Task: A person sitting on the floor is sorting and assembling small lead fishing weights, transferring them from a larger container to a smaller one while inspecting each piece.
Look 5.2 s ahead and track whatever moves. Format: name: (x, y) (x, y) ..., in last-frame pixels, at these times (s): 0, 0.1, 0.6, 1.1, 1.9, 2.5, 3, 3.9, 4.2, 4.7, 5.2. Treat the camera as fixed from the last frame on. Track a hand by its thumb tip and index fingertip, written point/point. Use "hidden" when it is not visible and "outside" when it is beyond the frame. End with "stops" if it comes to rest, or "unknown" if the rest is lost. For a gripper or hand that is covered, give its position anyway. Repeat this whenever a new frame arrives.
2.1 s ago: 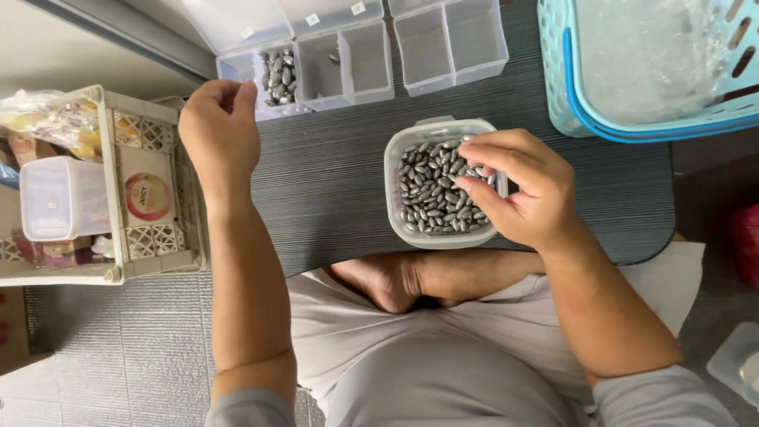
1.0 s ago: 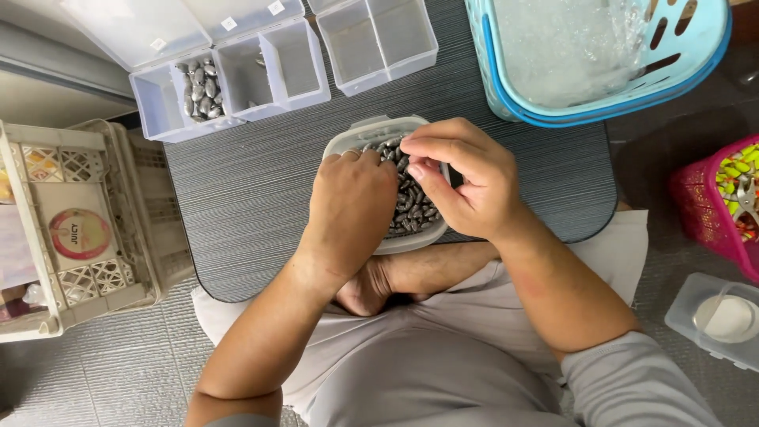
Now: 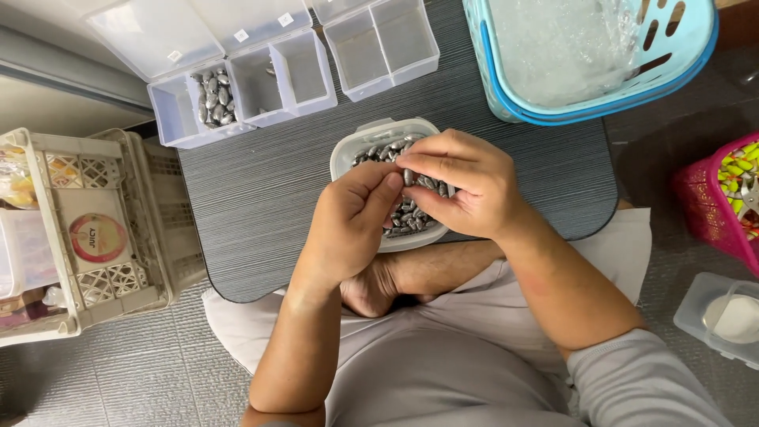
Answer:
oval silver lead sinker: (408, 177) (409, 177) (407, 175) (402, 170) (412, 165) (415, 168) (403, 181) (416, 169) (422, 168) (415, 177) (416, 177)
left hand: (392, 178)/(415, 184) (393, 178)/(413, 178) (404, 182)/(408, 182) (396, 183)/(398, 178) (369, 186)/(375, 180) (325, 160)/(322, 146) (262, 97)/(281, 87) (264, 83)/(271, 83) (297, 95)/(297, 74) (397, 181)/(398, 143) (396, 177)/(396, 139)
right hand: (400, 185)/(401, 164) (400, 184)/(401, 165) (399, 182)/(397, 163) (394, 180)/(395, 163) (407, 166)/(398, 153) (409, 178)/(404, 154) (399, 192)/(394, 166) (412, 179)/(409, 155) (418, 173)/(415, 157) (413, 178)/(407, 161) (412, 180)/(406, 161)

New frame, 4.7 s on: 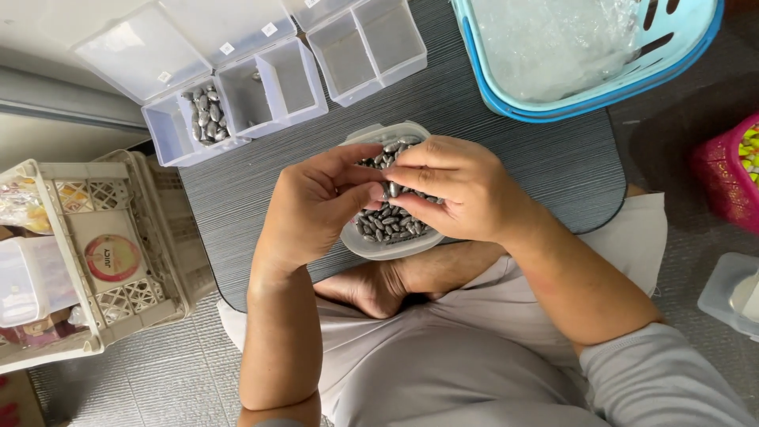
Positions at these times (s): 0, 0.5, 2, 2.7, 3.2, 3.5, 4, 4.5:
oval silver lead sinker: (385, 193) (385, 191) hidden (255, 83) stops
left hand: (379, 192)/(379, 153) (378, 189)/(376, 148) (268, 123)/(246, 95) (244, 101)/(217, 74) (376, 182)/(385, 180) (378, 171)/(383, 173) (386, 158)/(394, 172) (394, 165)/(397, 163)
right hand: (392, 192)/(384, 175) (391, 193)/(383, 174) (417, 174)/(398, 145) (412, 170)/(396, 148) (415, 162)/(399, 141) (432, 156)/(420, 139) (434, 150)/(424, 139) (428, 151)/(423, 138)

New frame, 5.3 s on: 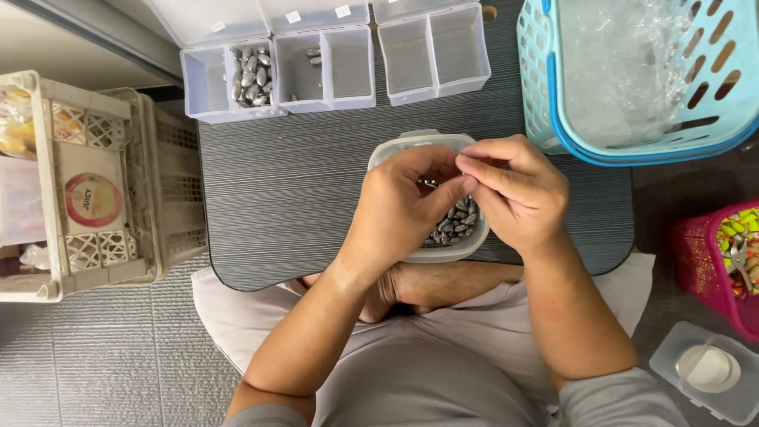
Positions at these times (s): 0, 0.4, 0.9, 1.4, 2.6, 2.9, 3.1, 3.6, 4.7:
oval silver lead sinker: hidden (347, 67) (270, 17) (259, 34) (232, 30) (253, 33) (271, 39) (280, 49) (279, 54)
oval silver lead sinker: (314, 61) (314, 61) (314, 61) hidden hidden (293, 21) (294, 40) (292, 48) (286, 53)
left hand: (472, 183)/(463, 165) (348, 77)/(344, 65) (276, 28)/(268, 24) (250, 43)/(272, 34) (224, 39)/(242, 26) (245, 42)/(263, 35) (263, 46)/(279, 39) (268, 55)/(286, 50) (266, 56)/(286, 52)
right hand: (461, 167)/(457, 161) (455, 170)/(460, 143) (460, 166)/(457, 143) (470, 156)/(466, 141) (312, 47)/(318, 63) (300, 31)/(299, 24) (300, 49)/(294, 46) (296, 49)/(297, 50) (283, 64)/(265, 42)

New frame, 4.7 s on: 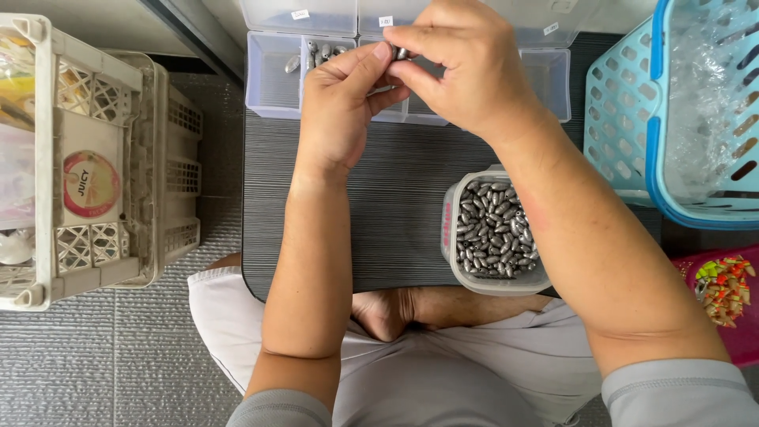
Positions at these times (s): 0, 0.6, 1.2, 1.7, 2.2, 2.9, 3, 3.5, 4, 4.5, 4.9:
oval silver lead sinker: (403, 53) (423, 61) (450, 93) stops
oval silver lead sinker: hidden hidden hidden hidden hidden (518, 204) (521, 196) (542, 207) (541, 196) stops
left hand: (380, 52)/(398, 51) (276, 29)/(298, 16) (306, 23)/(320, 20) (364, 55)/(374, 43) (353, 51)/(362, 42) (452, 126)/(458, 122) (486, 182)/(497, 159) (519, 219)/(533, 195) (521, 206)/(534, 183) (512, 200)/(524, 187) (514, 200)/(529, 182)
right hand: (393, 64)/(390, 36) (439, 71)/(426, 44) (550, 167)/(550, 135) (481, 242)/(488, 236) (475, 242)/(486, 232) (520, 212)/(520, 193) (523, 205)/(524, 180) (529, 211)/(538, 173) (529, 199)/(536, 153) (525, 201)/(534, 141) (524, 202)/(542, 139)

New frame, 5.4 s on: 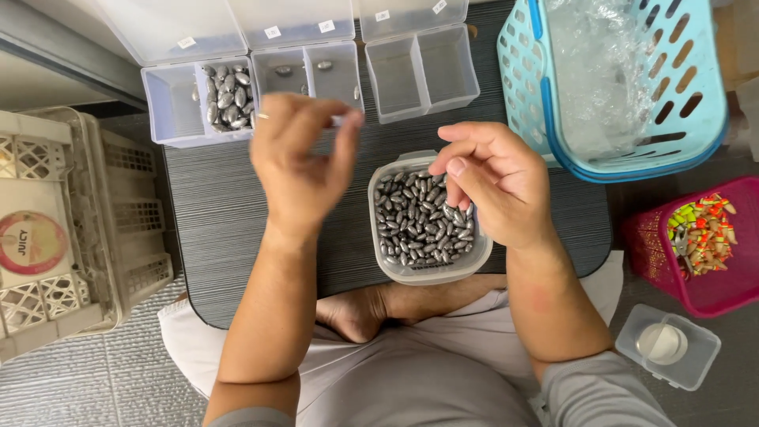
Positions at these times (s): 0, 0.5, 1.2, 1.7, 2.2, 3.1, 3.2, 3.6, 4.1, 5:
oval silver lead sinker: (356, 93) (356, 93) (356, 93) (356, 93) (356, 93) hidden hidden hidden (354, 110) hidden
oval silver lead sinker: (338, 120) (319, 66) stops
left hand: (353, 112)/(345, 111) (299, 89)/(297, 83) (324, 40)/(309, 36) (221, 42)/(215, 23) (309, 62)/(315, 76) (351, 89)/(359, 82) (320, 92)/(330, 79) (269, 87)/(269, 63) (353, 116)/(355, 104) (406, 161)/(405, 167)
right hand: (455, 168)/(448, 136) (447, 174)/(442, 150) (449, 183)/(439, 164) (440, 184)/(432, 169) (437, 183)/(431, 168) (439, 183)/(432, 168) (440, 184)/(434, 169) (439, 189)/(432, 175) (400, 205)/(391, 184) (406, 182)/(404, 183)

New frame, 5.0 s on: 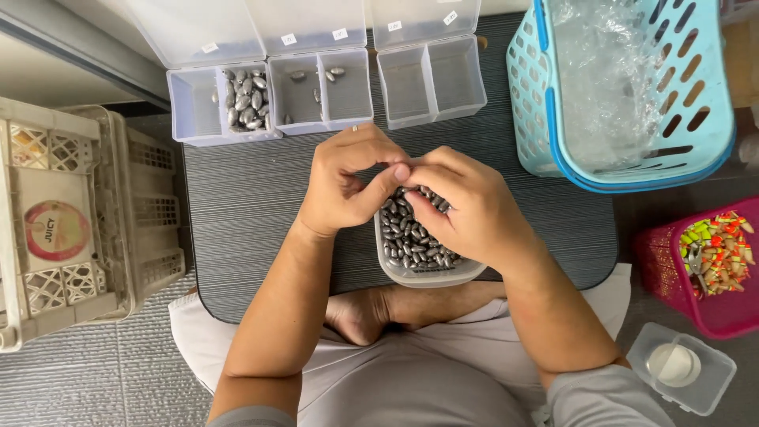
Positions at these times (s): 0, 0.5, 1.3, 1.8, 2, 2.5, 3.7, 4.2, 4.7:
left hand: (407, 167)/(406, 172) (418, 170)/(415, 175) (416, 180)/(417, 178) (332, 81)/(329, 77) (345, 84)/(329, 66) (414, 203)/(412, 212) (417, 190)/(424, 138) (417, 185)/(429, 142) (422, 187)/(428, 144)
right hand: (407, 187)/(405, 187) (424, 174)/(429, 160) (420, 180)/(425, 169) (425, 182)/(437, 143) (434, 175)/(449, 136) (454, 168)/(479, 122) (421, 194)/(420, 171) (421, 179)/(421, 168) (423, 181)/(424, 164)

